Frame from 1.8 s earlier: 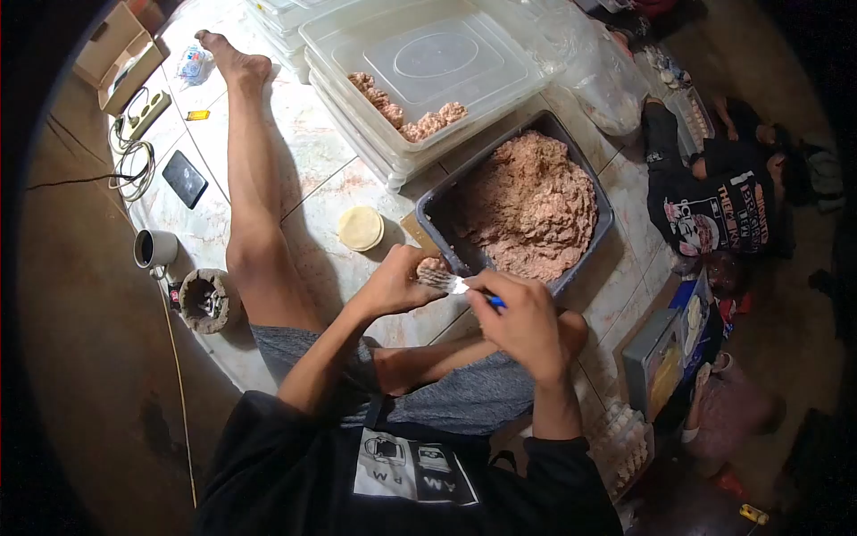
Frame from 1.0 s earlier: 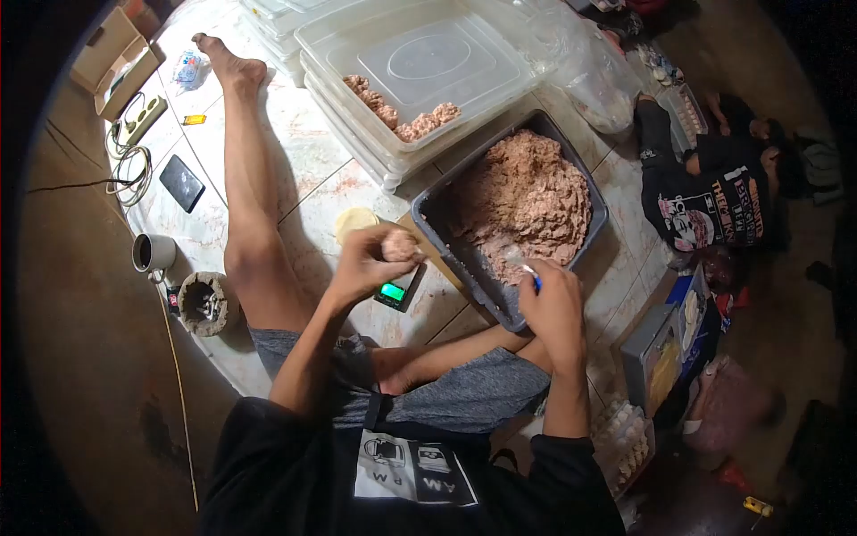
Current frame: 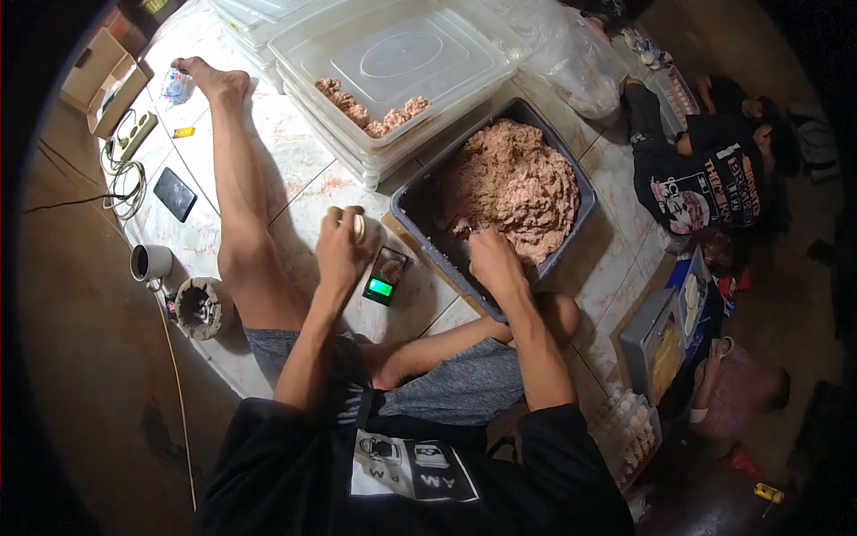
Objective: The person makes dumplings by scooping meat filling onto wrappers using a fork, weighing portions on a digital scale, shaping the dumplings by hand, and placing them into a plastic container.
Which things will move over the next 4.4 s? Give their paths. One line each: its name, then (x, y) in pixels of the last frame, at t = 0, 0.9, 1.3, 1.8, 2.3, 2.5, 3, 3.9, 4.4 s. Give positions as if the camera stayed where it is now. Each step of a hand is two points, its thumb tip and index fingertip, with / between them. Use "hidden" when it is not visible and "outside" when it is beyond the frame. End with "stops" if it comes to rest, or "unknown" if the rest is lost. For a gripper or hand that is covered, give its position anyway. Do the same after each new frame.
blue-handled fork: (473, 236) (445, 247) (428, 254) (413, 258) (399, 263) (411, 267) (414, 264) (461, 255) (442, 290)
open-topped meat dumpling: hidden (342, 221) (386, 236) (357, 230) (364, 235) (357, 234) (381, 244) (405, 270) (405, 254)
left hand: (375, 229)/(360, 212) (324, 198)/(336, 198) (412, 241)/(414, 226) (346, 205)/(356, 205) (333, 210)/(380, 213) (320, 207)/(368, 211) (346, 209)/(394, 219) (364, 211)/(418, 212) (424, 267)/(413, 244)
right hand: (479, 250)/(475, 249) (439, 218)/(440, 217) (427, 254)/(426, 253) (452, 215)/(454, 215) (410, 269)/(408, 262) (413, 271)/(414, 265) (418, 270)/(418, 264) (433, 252)/(439, 263) (440, 275)/(432, 273)

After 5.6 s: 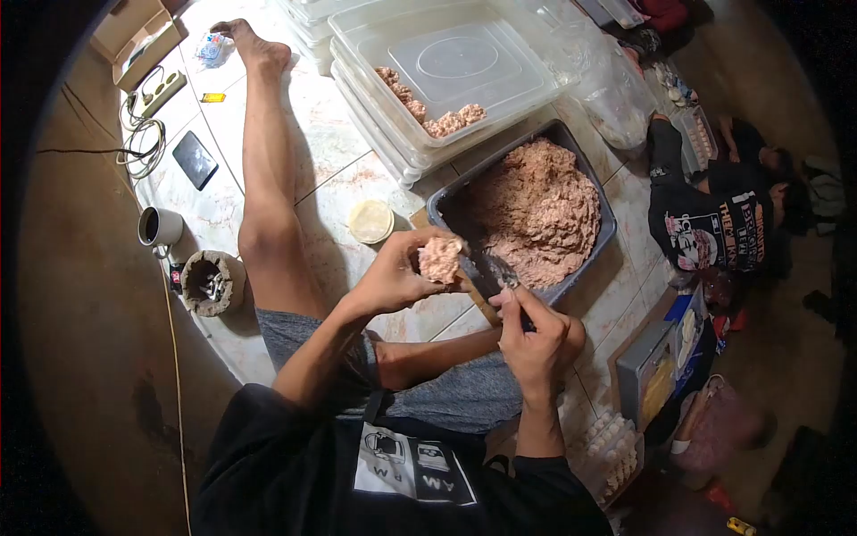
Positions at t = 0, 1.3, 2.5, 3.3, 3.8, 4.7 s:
blue-handled fork: (513, 291) (566, 240) (502, 303) (545, 286) (538, 285) (512, 272)
open-topped meat dumpling: (441, 259) (455, 261) (429, 256) (392, 231) (342, 217) (383, 232)
left hand: (466, 289)/(456, 250) (476, 285)/(462, 264) (462, 251)/(445, 236) (428, 229)/(408, 229) (390, 206)/(373, 221) (420, 234)/(402, 240)
right hand: (509, 296)/(508, 301) (566, 241)/(568, 240) (495, 302)/(503, 306) (542, 284)/(546, 287) (542, 287)/(541, 275) (515, 274)/(516, 265)

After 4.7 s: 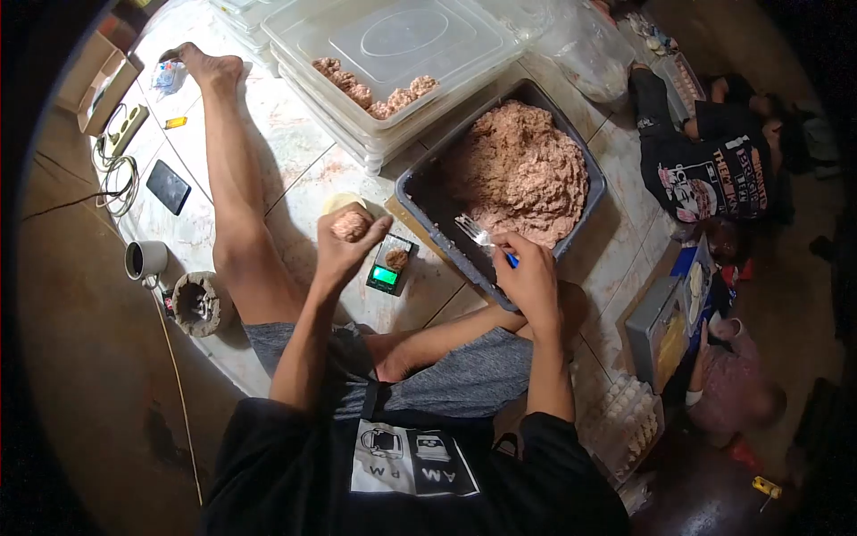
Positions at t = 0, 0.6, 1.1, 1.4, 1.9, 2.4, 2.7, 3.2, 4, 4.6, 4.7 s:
blue-handled fork: (493, 247) (483, 239) (449, 276) (427, 284) (439, 288) (429, 280) (513, 252) stops
open-topped meat dumpling: (396, 257) (396, 257) (396, 257) (396, 257) (396, 257) (396, 257) (396, 257) (395, 184) (397, 52) (387, 55) (383, 83)
open-topped meat dumpling: (351, 225) (353, 215) (366, 218) (383, 233) (380, 232) (362, 225) (348, 213) (332, 216) hidden hidden hidden
left hand: (388, 221)/(372, 230) (389, 213)/(378, 219) (395, 224)/(378, 223) (405, 252)/(384, 236) (395, 250)/(378, 231) (400, 227)/(384, 224) (382, 219)/(370, 220) (362, 205)/(345, 221) (402, 265)/(409, 239) (412, 239)/(394, 228) (406, 232)/(390, 225)
right hand: (497, 248)/(498, 239) (492, 238)/(491, 232) (456, 284)/(452, 270) (425, 286)/(424, 276) (442, 294)/(441, 284) (435, 288)/(435, 280) (509, 259)/(511, 247) (388, 267)/(393, 258) (386, 58)/(390, 43) (369, 60)/(383, 54) (348, 60)/(376, 62)

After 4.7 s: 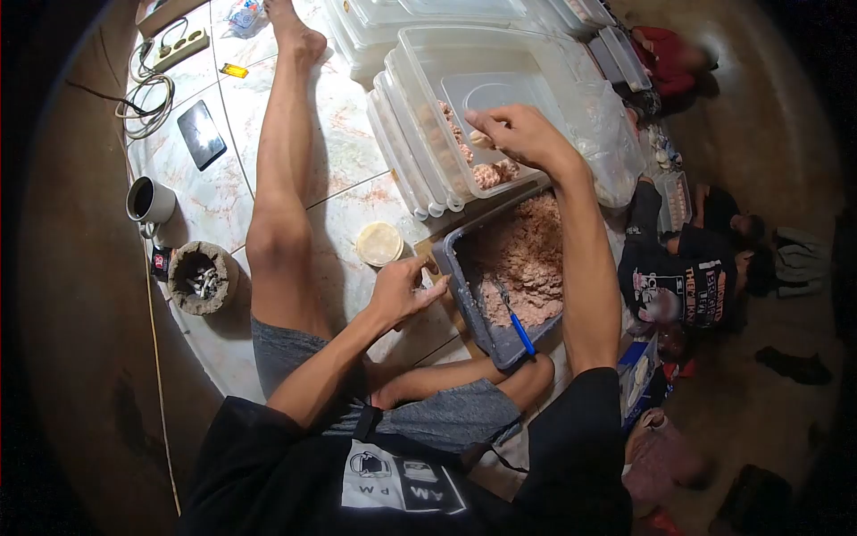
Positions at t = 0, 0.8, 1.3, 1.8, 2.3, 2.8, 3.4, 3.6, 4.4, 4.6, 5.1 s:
blue-handled fork: (514, 319) (514, 319) (514, 319) (514, 319) (499, 310) (491, 297) (497, 291) (499, 288) (482, 307) (472, 305) (452, 301)
open-topped meat dumpling: hidden hidden (528, 155) (512, 152) (499, 150) stops
open-topped meat dumpling: hidden hidden hidden hidden (375, 223) (430, 280) (429, 274) (431, 276) (451, 279) (435, 274) (418, 264)
left hand: (444, 282)/(429, 271) (401, 226)/(397, 236) (405, 240)/(397, 236) (395, 251)/(392, 242) (364, 208)/(369, 213) (437, 257)/(444, 262) (442, 259)/(444, 234) (442, 262)/(444, 234) (450, 263)/(464, 256) (457, 286)/(453, 273) (381, 223)/(438, 245)
right hand: (471, 120)/(480, 128) (404, 316)/(412, 295) (519, 150)/(527, 140) (483, 115)/(488, 134) (504, 314)/(504, 317) (490, 307)/(492, 307) (481, 262)/(482, 262) (500, 292)/(497, 292) (480, 313)/(477, 315) (471, 313)/(466, 312) (457, 313)/(454, 302)

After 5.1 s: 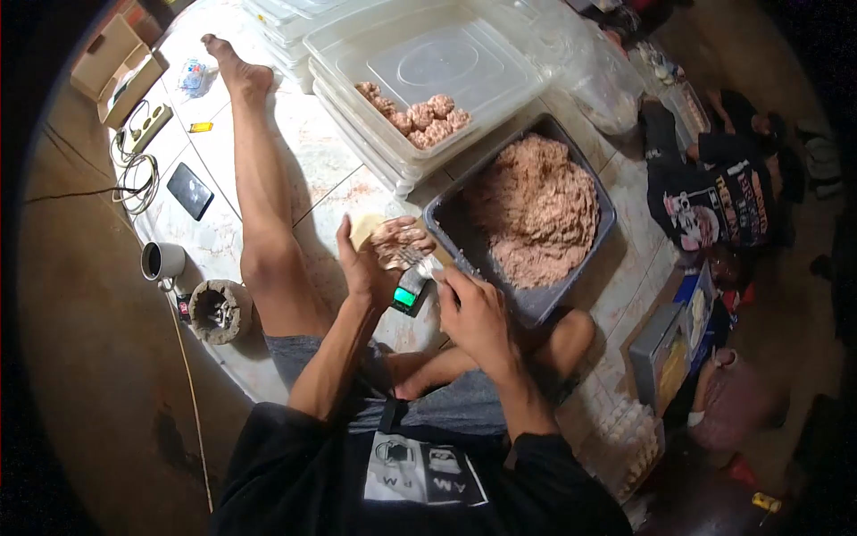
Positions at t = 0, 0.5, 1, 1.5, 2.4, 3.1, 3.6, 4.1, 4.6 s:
blue-handled fork: (434, 272) (425, 274) (423, 274) (474, 246) (520, 210) (489, 219) (497, 277) (480, 296) (492, 295)
open-topped meat dumpling: (394, 244) (392, 243) (391, 248) (442, 267) (452, 261) (401, 247) (432, 258) (431, 272) (428, 266)
left hand: (345, 215)/(409, 220) (332, 218)/(400, 205) (343, 224)/(400, 215) (416, 232)/(454, 238) (483, 269)/(456, 270) (427, 243)/(410, 255) (470, 273)/(452, 253) (479, 284)/(449, 262) (465, 284)/(447, 255)
right hand: (444, 284)/(439, 273) (437, 291)/(433, 282) (434, 280)/(429, 270) (459, 267)/(467, 271) (505, 214)/(501, 227) (485, 233)/(486, 230) (493, 284)/(487, 280) (479, 304)/(478, 291) (487, 296)/(485, 292)

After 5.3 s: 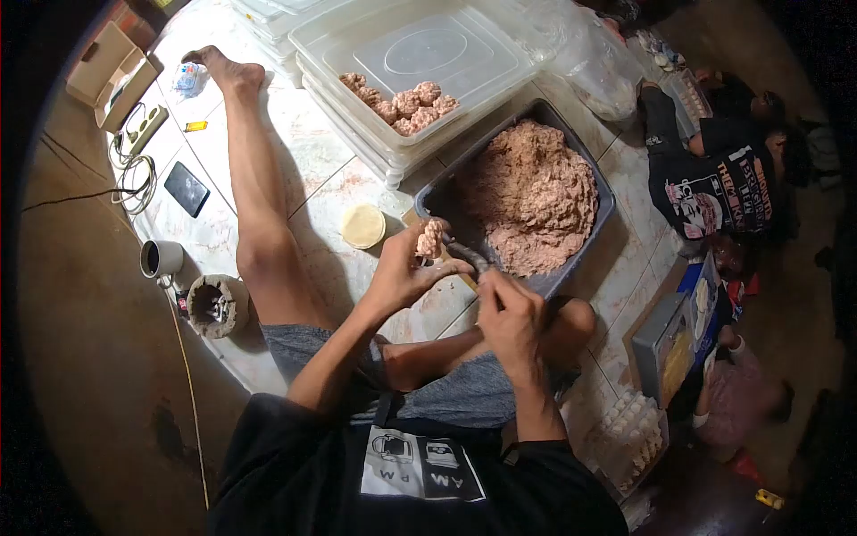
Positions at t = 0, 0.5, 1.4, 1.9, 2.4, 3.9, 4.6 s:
blue-handled fork: (482, 272) (487, 271) (459, 290) (465, 286) (459, 287) (553, 285) (544, 254)
open-topped meat dumpling: (430, 241) (427, 242) (439, 255) (426, 265) (433, 267) (369, 237) (393, 247)
left hand: (468, 269)/(444, 247) (461, 265)/(439, 252) (446, 266)/(436, 260) (447, 267)/(434, 265) (447, 281)/(438, 268) (415, 225)/(394, 236) (427, 249)/(406, 246)
right hand: (486, 280)/(487, 278) (485, 286)/(487, 289) (467, 290)/(476, 301) (477, 287)/(479, 296) (474, 289)/(477, 294) (556, 287)/(559, 281) (549, 271)/(547, 268)

